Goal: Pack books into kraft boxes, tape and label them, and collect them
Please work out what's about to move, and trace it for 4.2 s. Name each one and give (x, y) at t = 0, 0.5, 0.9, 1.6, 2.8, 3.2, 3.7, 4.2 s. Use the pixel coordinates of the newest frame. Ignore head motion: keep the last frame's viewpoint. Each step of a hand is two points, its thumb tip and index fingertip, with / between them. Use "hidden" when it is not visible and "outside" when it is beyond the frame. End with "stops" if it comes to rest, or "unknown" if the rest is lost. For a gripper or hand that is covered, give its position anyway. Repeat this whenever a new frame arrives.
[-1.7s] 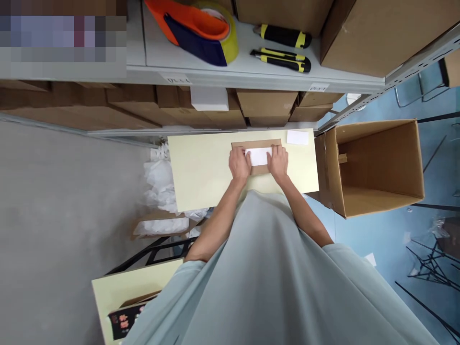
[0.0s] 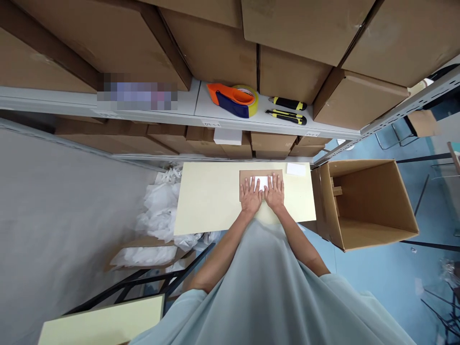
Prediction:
small taped kraft box: (261, 185) (261, 185) (261, 185) (261, 185) (248, 195) (244, 200) (251, 199) (360, 183)
white label with yellow mark: (262, 182) (262, 182) (262, 182) (262, 182) hidden hidden hidden (369, 177)
left hand: (261, 190)/(259, 179) (260, 189)/(258, 180) (260, 189)/(259, 179) (239, 188)/(232, 179) (229, 195)/(228, 193) (229, 202)/(226, 201) (242, 204)/(235, 199) unknown
right hand: (265, 187)/(268, 176) (266, 187)/(271, 176) (266, 187)/(271, 176) (289, 187)/(292, 184) (269, 192)/(270, 187) (268, 202)/(271, 196) (275, 202)/(273, 202) (379, 202)/(375, 195)

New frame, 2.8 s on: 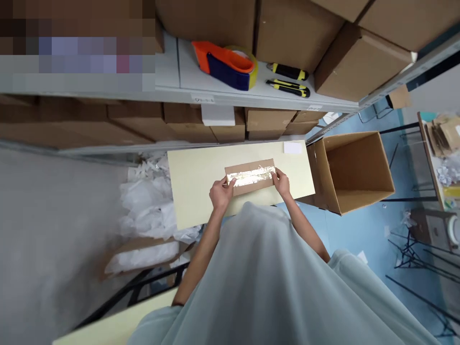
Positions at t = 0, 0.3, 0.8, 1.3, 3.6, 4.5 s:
small taped kraft box: (251, 177) (250, 183) (261, 180) (365, 154) (326, 173) hidden
left hand: (233, 179)/(230, 178) (234, 186)/(230, 186) (250, 186)/(241, 182) unknown
right hand: (274, 171)/(272, 166) (273, 182)/(274, 175) (279, 180)/(277, 181) (369, 169)/(365, 164) (325, 179)/(324, 179) (262, 328)/(254, 307)

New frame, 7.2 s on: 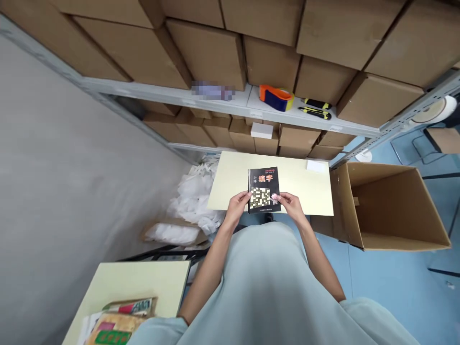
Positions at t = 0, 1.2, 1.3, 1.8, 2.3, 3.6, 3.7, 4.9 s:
black crossword book: (264, 190) (264, 166) (262, 167) (255, 159) (271, 162) (271, 161) (272, 160) (270, 166)
left hand: (253, 192)/(254, 192) (252, 171)/(256, 173) (251, 171)/(254, 174) (249, 170)/(249, 167) (254, 164)/(251, 160) (257, 163)/(251, 155) (256, 162)/(255, 159) (256, 168)/(254, 163)
right hand: (277, 196)/(275, 197) (271, 166)/(268, 171) (268, 167)/(266, 172) (258, 172)/(259, 165) (281, 161)/(278, 167) (278, 157)/(274, 161) (279, 158)/(275, 161) (280, 164)/(275, 169)

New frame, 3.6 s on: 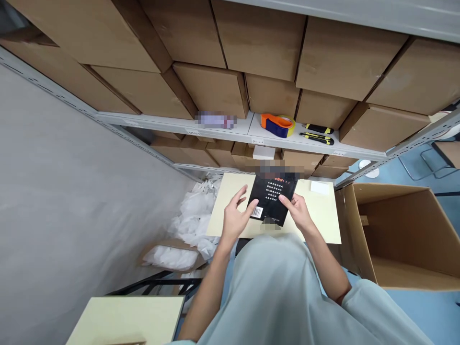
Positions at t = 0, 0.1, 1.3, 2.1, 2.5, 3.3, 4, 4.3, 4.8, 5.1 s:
black crossword book: (272, 197) (273, 196) (271, 199) (273, 200) (268, 201) (234, 193) (232, 190) stops
left hand: (257, 200)/(251, 189) (256, 200)/(256, 192) (257, 203)/(255, 196) (251, 198)/(258, 192) (247, 191)/(251, 190) (223, 198)/(225, 192) (217, 218)/(217, 207) (210, 243)/(209, 236) (202, 243)/(203, 240) (199, 242)/(201, 238)
right hand: (279, 195)/(276, 195) (280, 196)/(276, 196) (281, 202)/(276, 203) (288, 194)/(283, 189) (274, 201)/(267, 204) (234, 195)/(236, 191) (217, 209)/(223, 208) (202, 224)/(206, 224) (191, 234)/(193, 234) (201, 230)/(201, 229)

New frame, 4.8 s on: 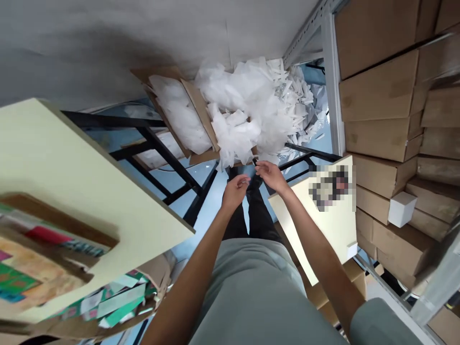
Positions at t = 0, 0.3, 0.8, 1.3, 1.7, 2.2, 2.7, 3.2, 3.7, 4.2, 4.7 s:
translucent white wrapping sheet: hidden hidden hidden hidden (242, 110) (250, 120) (322, 193) (333, 237) (337, 238) (336, 241) (339, 242)
left hand: (247, 182)/(248, 175) (238, 164)/(240, 160) (228, 132)/(230, 128) (227, 132)/(229, 128) (229, 127)/(229, 123) (243, 120)/(244, 123) (310, 182)/(307, 176) (325, 224)/(325, 220) (325, 233)/(325, 223) (325, 225)/(323, 219) (317, 246)/(307, 250)
right hand: (255, 167)/(253, 164) (251, 155)/(250, 153) (244, 110)/(245, 106) (237, 97)/(236, 96) (244, 97)/(245, 100) (265, 136)/(268, 132) (315, 223)/(319, 212) (316, 249)/(318, 243) (325, 237)/(327, 232) (332, 243)/(329, 238) (342, 227)/(339, 220)

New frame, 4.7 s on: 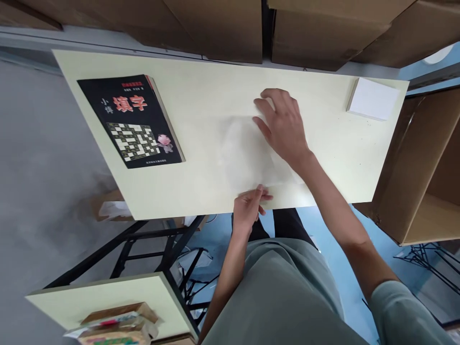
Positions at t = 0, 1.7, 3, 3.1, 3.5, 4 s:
black crossword book: (132, 121) (201, 151) (228, 153) (228, 153) (229, 152) (222, 163)
translucent white wrapping sheet: (259, 153) (264, 149) (242, 146) (228, 150) (230, 152) (223, 163)
right hand: (256, 115)/(255, 109) (226, 173)/(236, 165) (233, 164)/(233, 157) (214, 168)/(214, 162) (260, 155)/(265, 144) (228, 162)/(238, 160)

